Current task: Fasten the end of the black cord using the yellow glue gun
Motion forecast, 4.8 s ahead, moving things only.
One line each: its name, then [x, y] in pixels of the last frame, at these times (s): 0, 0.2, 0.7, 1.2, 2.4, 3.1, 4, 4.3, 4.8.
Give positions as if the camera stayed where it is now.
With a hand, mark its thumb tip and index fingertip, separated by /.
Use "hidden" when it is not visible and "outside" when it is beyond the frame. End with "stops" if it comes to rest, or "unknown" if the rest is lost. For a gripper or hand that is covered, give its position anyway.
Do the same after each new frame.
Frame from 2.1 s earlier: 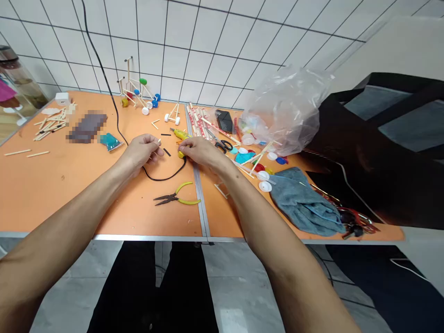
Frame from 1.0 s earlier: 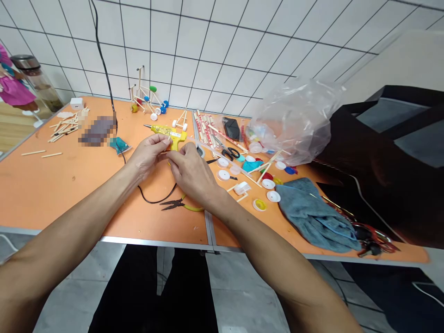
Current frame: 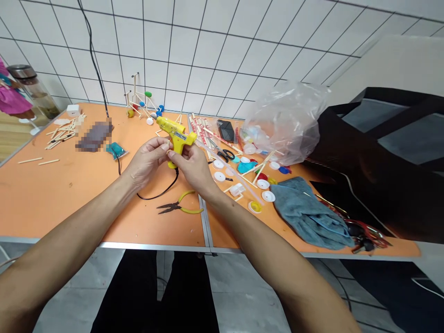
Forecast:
yellow glue gun: [178, 135] [184, 131] [189, 135] stops
small angled wooden stick piece: [167, 141] [167, 142] [156, 134] stops
left hand: [177, 143]/[166, 147] [173, 141]/[161, 145] [162, 132]/[155, 138] [161, 135]/[155, 139] [156, 136]/[156, 137] stops
right hand: [162, 149]/[165, 145] [171, 146]/[171, 139] [180, 131]/[178, 144] [178, 133]/[175, 143] [178, 134]/[180, 145] [178, 134]/[180, 151] [179, 134]/[182, 152] stops

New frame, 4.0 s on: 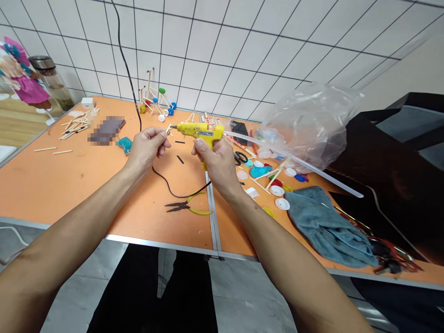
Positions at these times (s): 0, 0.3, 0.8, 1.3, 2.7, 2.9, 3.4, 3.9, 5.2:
yellow glue gun: [203, 134] [203, 134] [204, 134] [204, 134] [200, 154] [198, 167] stops
small angled wooden stick piece: [169, 129] [169, 129] [169, 129] [169, 129] [169, 136] [169, 136] [169, 135] [172, 140] [175, 140]
short black cord piece: [180, 159] [180, 159] [180, 159] [180, 159] [180, 159] [180, 159] [180, 159] [181, 151] [177, 150]
left hand: [166, 133]/[167, 135] [168, 133]/[168, 135] [168, 133]/[167, 135] [168, 134]/[168, 135] [169, 139]/[168, 142] [169, 139]/[168, 142] [168, 138]/[166, 141] [175, 144]/[171, 143] [177, 145]/[175, 145]
right hand: [194, 132]/[195, 151] [193, 132]/[196, 151] [193, 131]/[197, 150] [194, 131]/[197, 151] [202, 163]/[204, 159] [208, 160]/[200, 159] [185, 158]/[183, 160] [189, 152]/[186, 154] [186, 149]/[180, 154]

